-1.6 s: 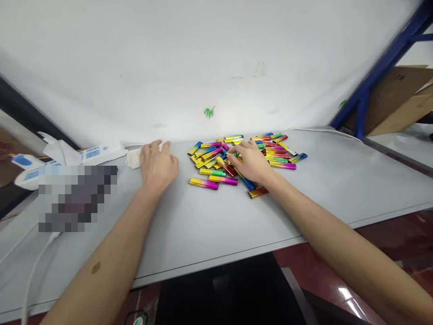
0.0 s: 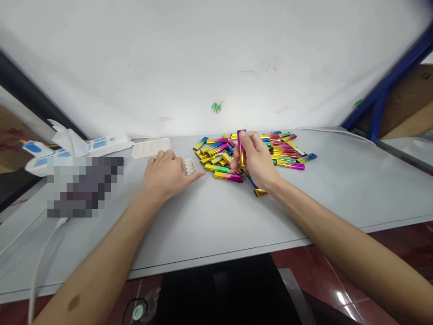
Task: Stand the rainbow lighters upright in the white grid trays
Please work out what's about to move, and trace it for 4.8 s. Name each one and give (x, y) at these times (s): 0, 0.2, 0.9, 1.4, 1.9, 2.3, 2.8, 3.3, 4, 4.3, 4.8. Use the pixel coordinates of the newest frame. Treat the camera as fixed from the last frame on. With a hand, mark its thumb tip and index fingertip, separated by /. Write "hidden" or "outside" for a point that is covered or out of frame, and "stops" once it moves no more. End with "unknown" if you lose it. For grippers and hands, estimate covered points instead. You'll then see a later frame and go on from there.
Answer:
white grid tray: (180, 167) (181, 179) (186, 201) (183, 204) (211, 200) (218, 201) stops
magenta and gold lighter: (242, 148) (239, 155) (241, 156) (245, 153) (248, 151) (224, 156) (192, 177) (194, 183) stops
red and gold lighter: hidden hidden hidden hidden hidden hidden hidden hidden hidden (244, 145) (244, 157)
left hand: (203, 172)/(183, 174) (199, 167)/(184, 177) (203, 169)/(197, 172) (203, 193)/(194, 179) (224, 182)/(205, 184) (199, 155)/(194, 170) (189, 168)/(190, 167) (194, 162)/(192, 168) stops
right hand: (239, 131)/(241, 143) (237, 132)/(231, 153) (238, 135)/(243, 164) (242, 134)/(248, 158) (244, 133)/(250, 157) (216, 158)/(218, 157) (184, 177)/(192, 170) (199, 170)/(204, 172) (237, 153)/(237, 157) (233, 136)/(237, 151) (236, 127)/(233, 138)

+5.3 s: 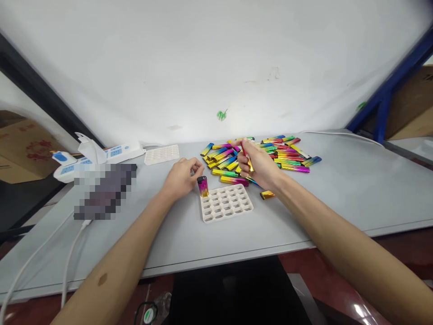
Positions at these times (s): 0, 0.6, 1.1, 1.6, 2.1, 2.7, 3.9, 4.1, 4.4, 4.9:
red and gold lighter: (248, 160) (245, 156) (244, 156) (229, 169) (213, 181) (213, 184) (207, 181) stops
magenta and gold lighter: (234, 181) (234, 181) (234, 181) (234, 181) hidden hidden (240, 160) (239, 157) (242, 155) (241, 159)
left hand: (201, 169)/(202, 173) (202, 170)/(202, 174) (202, 170)/(202, 175) (204, 167)/(204, 170) (218, 184)/(215, 171) (217, 196)/(218, 185) (214, 194)/(212, 186) (215, 193)/(212, 187) (216, 193)/(211, 189) (215, 193)/(208, 190)
right hand: (238, 137)/(236, 147) (240, 143)/(251, 162) (239, 144)/(249, 164) (225, 153)/(225, 169) (214, 178)/(213, 173) (214, 179)/(217, 179) (234, 158)/(236, 158) (232, 152)/(231, 164) (235, 146)/(235, 162) (239, 141)/(239, 163)

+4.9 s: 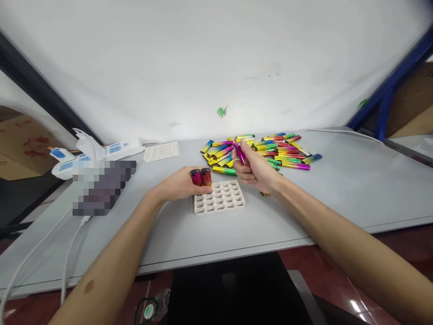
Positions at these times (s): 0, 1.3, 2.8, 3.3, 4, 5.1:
magenta and gold lighter: (241, 155) (230, 168) (215, 176) stops
green and gold lighter: (225, 170) (225, 170) (230, 167) (244, 157) (244, 161) (230, 169)
right hand: (239, 137)/(239, 160) (224, 157)/(229, 171) (231, 171)/(234, 166) (238, 140)/(236, 155) (237, 148)/(246, 167) (224, 160)/(227, 166)

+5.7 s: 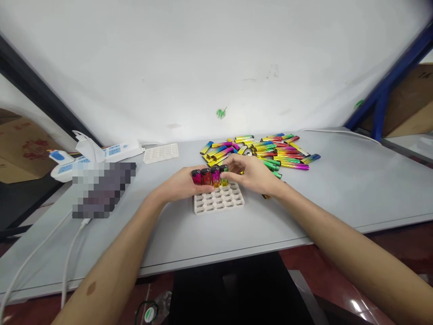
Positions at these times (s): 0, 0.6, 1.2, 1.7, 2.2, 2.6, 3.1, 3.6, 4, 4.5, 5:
green and gold lighter: hidden (245, 164) (248, 152) (245, 154) (245, 158) (243, 160) (244, 156) (235, 167) (234, 173) stops
left hand: (216, 190)/(211, 183) (217, 189)/(211, 183) (216, 189)/(211, 184) (216, 188)/(212, 183) (216, 188)/(209, 184) (216, 188)/(210, 185) (165, 156)/(167, 147) (166, 156)/(162, 153) (176, 158)/(176, 157) (186, 162)/(188, 162) (189, 164)/(190, 164)
right hand: (221, 176)/(226, 172) (234, 175)/(239, 155) (239, 160)/(242, 138) (243, 141)/(239, 161) (242, 144)/(248, 166) (240, 147)/(248, 170) (243, 139)/(240, 160) (230, 153)/(237, 162) (230, 160)/(232, 163) (231, 162)/(230, 164) (241, 150)/(238, 158)

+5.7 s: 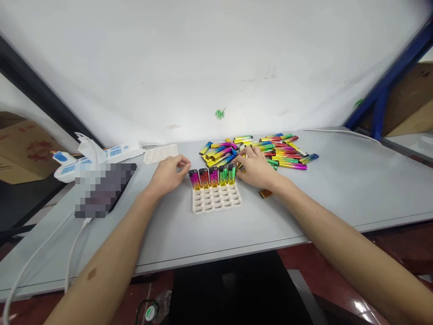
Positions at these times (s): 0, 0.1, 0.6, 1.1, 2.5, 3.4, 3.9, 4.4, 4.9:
silver and gold lighter: hidden hidden (246, 155) (253, 149) (248, 154) (226, 175) (196, 187) (199, 184) (202, 182)
left hand: (189, 166)/(190, 166) (189, 166)/(190, 166) (190, 165)/(190, 166) (189, 166)/(190, 166) (190, 166)/(190, 167) (198, 169)/(200, 166) (203, 199)/(202, 192) (209, 196)/(204, 194) (211, 195)/(202, 193)
right hand: (239, 170)/(234, 165) (239, 170)/(234, 165) (232, 156)/(235, 159) (256, 126)/(247, 148) (245, 141)/(251, 159) (224, 155)/(226, 158) (191, 190)/(199, 186) (195, 187)/(208, 186) (200, 183)/(209, 181)

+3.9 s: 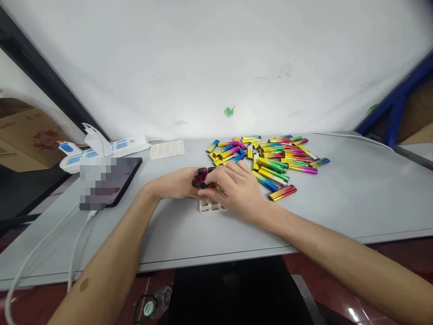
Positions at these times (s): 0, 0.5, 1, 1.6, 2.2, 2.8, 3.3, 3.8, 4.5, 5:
silver and gold lighter: (204, 186) (207, 183) (210, 181) (200, 173) stops
green and gold lighter: hidden hidden hidden hidden (269, 163) (268, 153) (274, 152) (276, 154) (273, 158) (267, 162)
left hand: (210, 198)/(209, 191) (217, 196)/(210, 193) (218, 195)/(209, 192) (216, 188)/(207, 189) (217, 179)/(209, 181) (220, 184)/(214, 178) (220, 182)/(210, 180) stops
right hand: (200, 188)/(207, 185) (204, 185)/(216, 185) (209, 182)/(218, 180) (223, 169)/(221, 162) (269, 165)/(276, 165) (267, 146)/(271, 150) (272, 142)/(264, 152) (276, 137)/(275, 161) (269, 146)/(274, 165) (268, 142)/(263, 168)

